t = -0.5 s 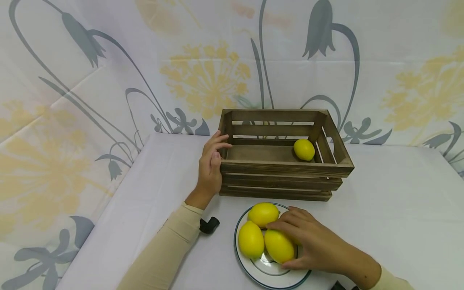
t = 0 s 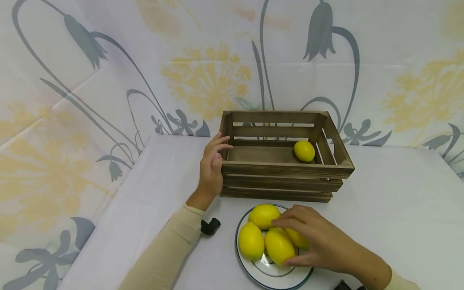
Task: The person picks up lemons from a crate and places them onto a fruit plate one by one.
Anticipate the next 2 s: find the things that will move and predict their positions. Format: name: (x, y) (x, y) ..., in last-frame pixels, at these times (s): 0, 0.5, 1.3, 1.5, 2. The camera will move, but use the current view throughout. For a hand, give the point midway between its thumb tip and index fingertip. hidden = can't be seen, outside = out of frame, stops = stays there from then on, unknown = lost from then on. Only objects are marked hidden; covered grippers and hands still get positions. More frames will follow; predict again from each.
right hand: (278, 242) (289, 198) (295, 142) (295, 132) (286, 116)

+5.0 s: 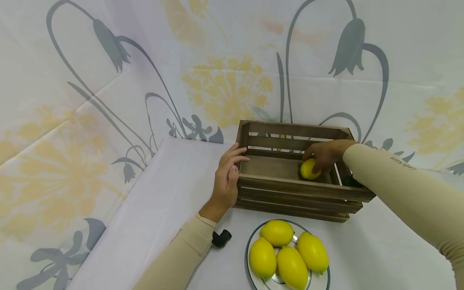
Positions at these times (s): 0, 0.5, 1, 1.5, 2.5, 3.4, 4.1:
yellow lemon: (311, 169) (308, 171) (301, 166) (302, 153) (311, 147) (312, 174) (306, 213)
right hand: (310, 167) (304, 170) (297, 166) (298, 153) (308, 146) (311, 176) (306, 212)

